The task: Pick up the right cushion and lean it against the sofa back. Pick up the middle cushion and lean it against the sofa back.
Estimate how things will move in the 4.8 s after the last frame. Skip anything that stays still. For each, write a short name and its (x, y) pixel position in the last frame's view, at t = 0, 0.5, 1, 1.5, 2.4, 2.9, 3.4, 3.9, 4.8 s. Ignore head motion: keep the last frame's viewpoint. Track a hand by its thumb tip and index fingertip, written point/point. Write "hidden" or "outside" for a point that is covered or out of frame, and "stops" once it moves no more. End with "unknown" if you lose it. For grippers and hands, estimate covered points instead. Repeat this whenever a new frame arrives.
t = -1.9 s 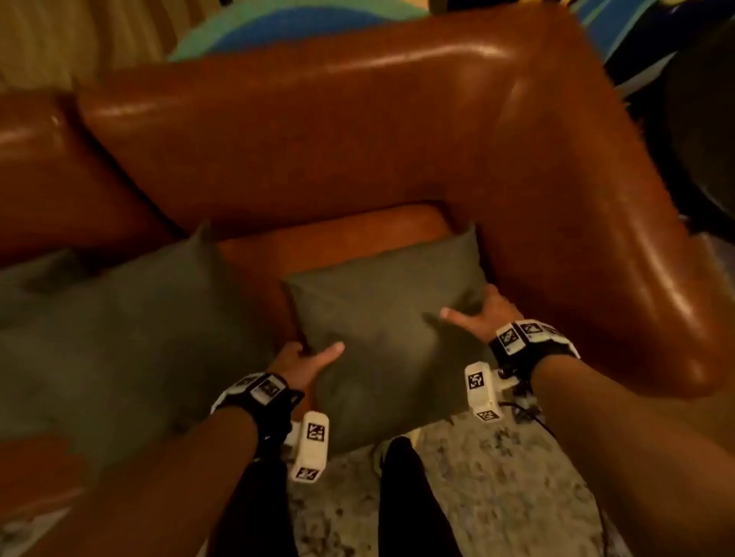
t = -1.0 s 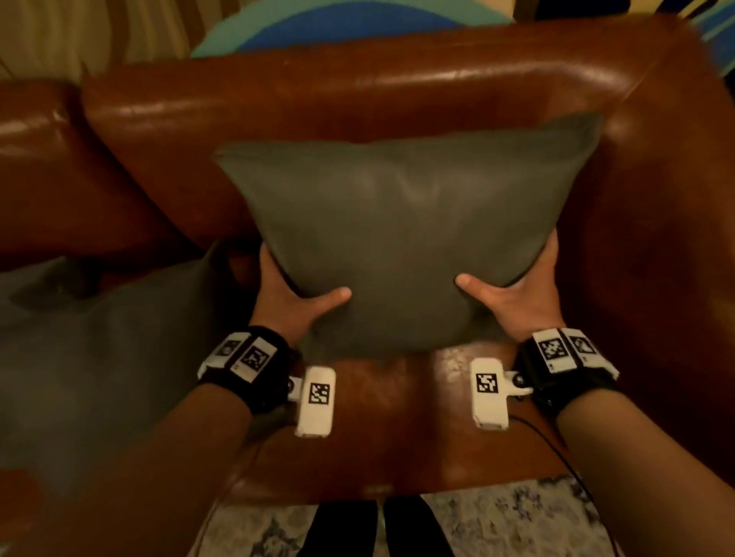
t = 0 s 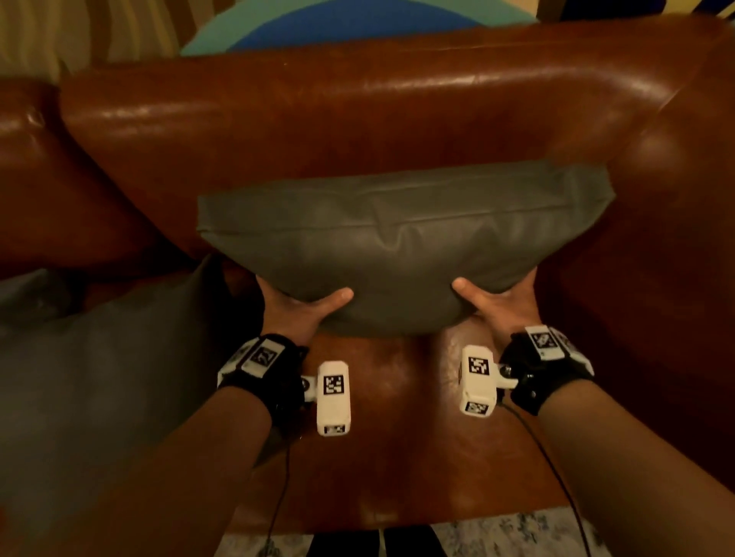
grey-green square cushion: (404, 245) (406, 228) (401, 225) (410, 260) stops
grey-green square cushion: (109, 379) (109, 379) (109, 379) (109, 379) (133, 403) (82, 265) (70, 274) (64, 276) (18, 276)
left hand: (351, 289)/(283, 255) (348, 270)/(325, 275) (322, 228)/(326, 268) (246, 355)/(231, 348) (13, 409)/outside outside outside (3, 323)/(25, 204) outside
right hand: (453, 280)/(507, 245) (466, 267)/(421, 275) (463, 236)/(474, 262) (417, 351)/(417, 355) (113, 367)/(200, 311) (112, 325)/(198, 260) (91, 351)/(126, 354) (123, 309)/(90, 198) (129, 371)/(161, 351)

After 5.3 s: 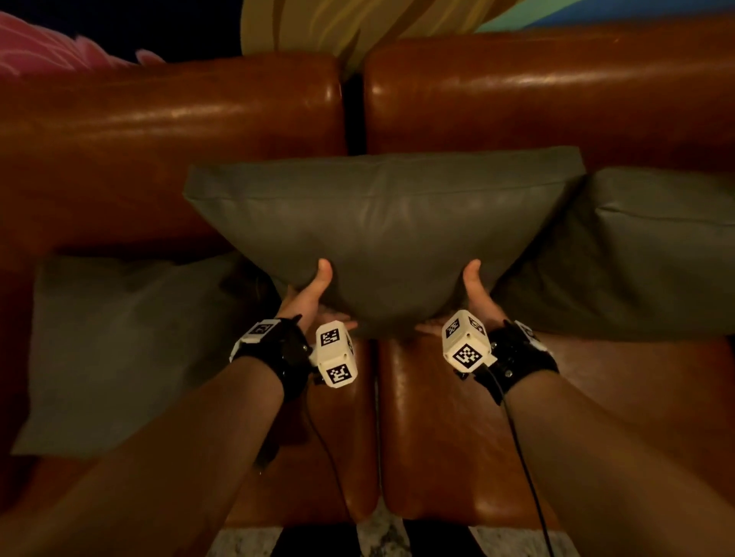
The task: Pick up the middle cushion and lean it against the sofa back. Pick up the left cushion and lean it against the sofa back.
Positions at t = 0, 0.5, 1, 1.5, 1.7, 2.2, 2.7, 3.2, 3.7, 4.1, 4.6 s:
grey-green square cushion: (388, 235) (422, 252) stops
grey-green square cushion: (132, 345) (132, 345) (135, 358) (131, 359) (125, 302) (153, 266) (128, 270) (143, 278) (120, 273) (137, 273) (130, 263)
left hand: (329, 256)/(314, 274) (223, 328)/(226, 323) (51, 342)/(43, 323) (32, 368)/(56, 324) (32, 365)/(2, 311) (63, 338)/(62, 342) (26, 326)/(26, 205) (45, 290)/(22, 219) (7, 389)/(23, 341) (74, 342)/(56, 306) (66, 313)/(76, 286)
right hand: (466, 255)/(463, 276) (423, 352)/(420, 355) (177, 335)/(232, 336) (154, 350)/(217, 324) (142, 341)/(207, 288) (148, 320)/(210, 323) (112, 321)/(93, 204) (127, 292)/(101, 219) (65, 312)/(50, 226) (164, 343)/(240, 301) (161, 304)/(218, 272)

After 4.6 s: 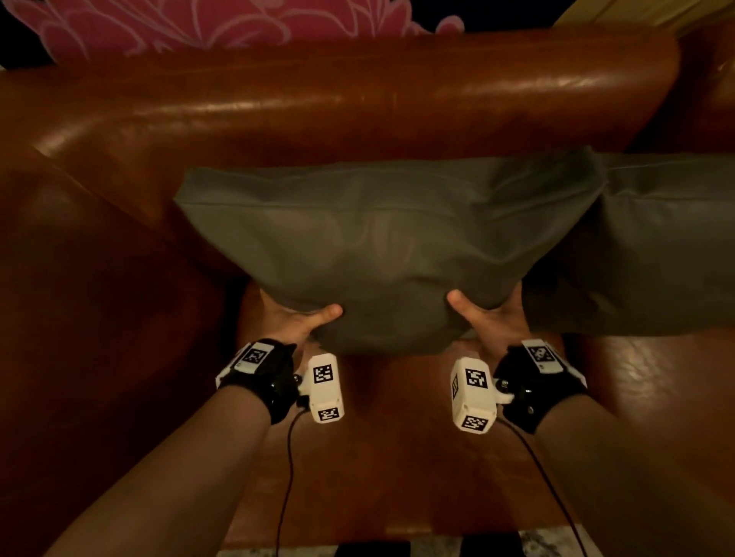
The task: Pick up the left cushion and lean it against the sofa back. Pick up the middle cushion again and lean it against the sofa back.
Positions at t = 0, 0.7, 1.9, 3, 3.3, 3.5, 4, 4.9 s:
grey-green square cushion: (649, 243) (649, 243) (649, 243) (649, 243) (649, 243) (649, 243) (649, 243) (690, 238)
grey-green square cushion: (390, 250) (314, 262) (319, 240) (257, 266) (280, 271) (267, 276) (281, 271) (445, 265)
left hand: (342, 306)/(293, 277) (260, 332)/(210, 304) (240, 286)/(257, 286) (258, 332)/(238, 243) (233, 310)/(244, 182) (223, 304)/(223, 198) (224, 317)/(207, 205) (629, 297)/(553, 253)
right hand: (452, 295)/(493, 260) (371, 309)/(419, 284) (397, 267)/(390, 282) (271, 326)/(291, 263) (326, 292)/(323, 174) (310, 276)/(301, 193) (338, 298)/(336, 249) outside

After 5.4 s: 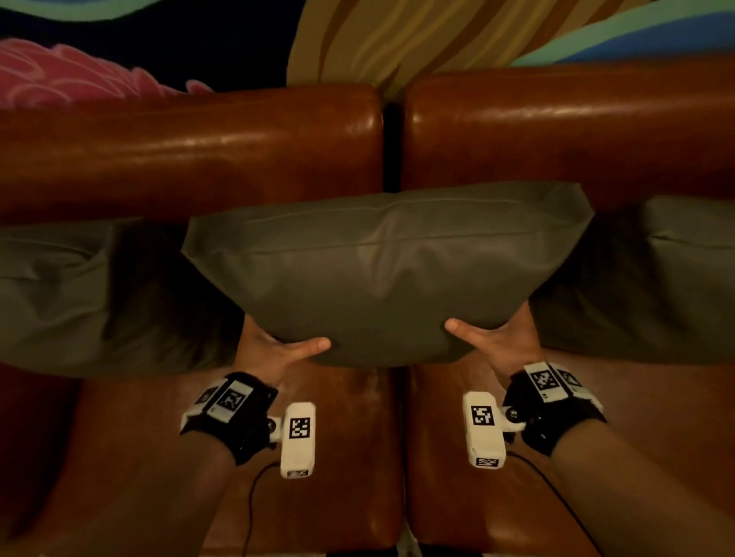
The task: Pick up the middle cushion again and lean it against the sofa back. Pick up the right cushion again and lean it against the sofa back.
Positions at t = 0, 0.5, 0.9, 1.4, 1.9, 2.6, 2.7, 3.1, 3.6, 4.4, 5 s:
grey-green square cushion: (655, 281) (655, 281) (655, 281) (655, 281) (655, 281) (655, 281) (655, 281) (655, 281) (655, 281) outside (730, 248)
grey-green square cushion: (388, 273) (404, 277) (405, 277) (401, 263) (400, 270) (391, 280) (389, 277) (370, 275) stops
left hand: (325, 346)/(288, 300) (341, 326)/(300, 279) (316, 330)/(332, 333) (330, 292)/(345, 312) (400, 292)/(379, 212) (334, 300)/(337, 211) (336, 295)/(337, 203) (432, 365)/(438, 341) (628, 362)/(557, 288) (697, 324)/(617, 266) (678, 287)/(617, 302)
right hand: (449, 324)/(487, 280) (452, 312)/(491, 278) (500, 329)/(462, 347) (488, 297)/(445, 304) (416, 290)/(435, 220) (439, 301)/(432, 207) (438, 297)/(439, 199) (541, 394)/(536, 375) outside outside outside

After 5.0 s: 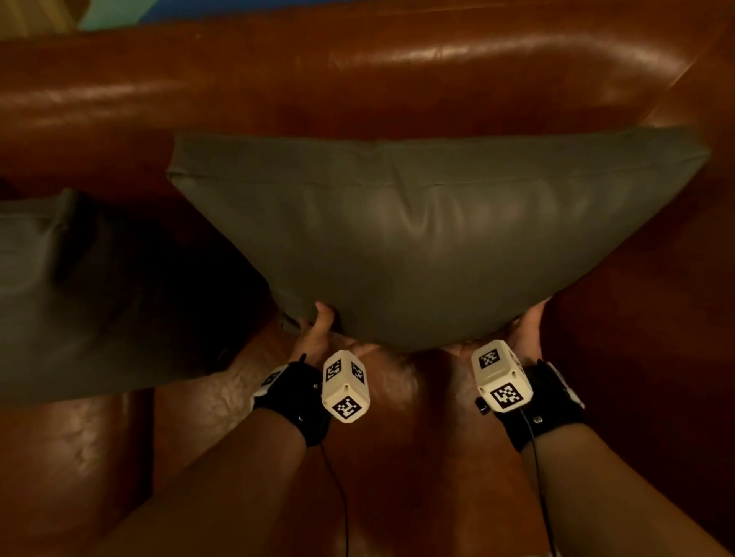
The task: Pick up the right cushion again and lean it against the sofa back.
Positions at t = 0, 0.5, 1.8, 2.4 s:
grey-green square cushion: (427, 235) (427, 255) (338, 274) (338, 274)
grey-green square cushion: (103, 299) (103, 299) (103, 299) (91, 287)
left hand: (331, 290)/(342, 302) (319, 306)/(306, 286) outside outside
right hand: (538, 285)/(481, 286) (578, 274)/(519, 291) (68, 386)/(183, 343) outside/(121, 301)

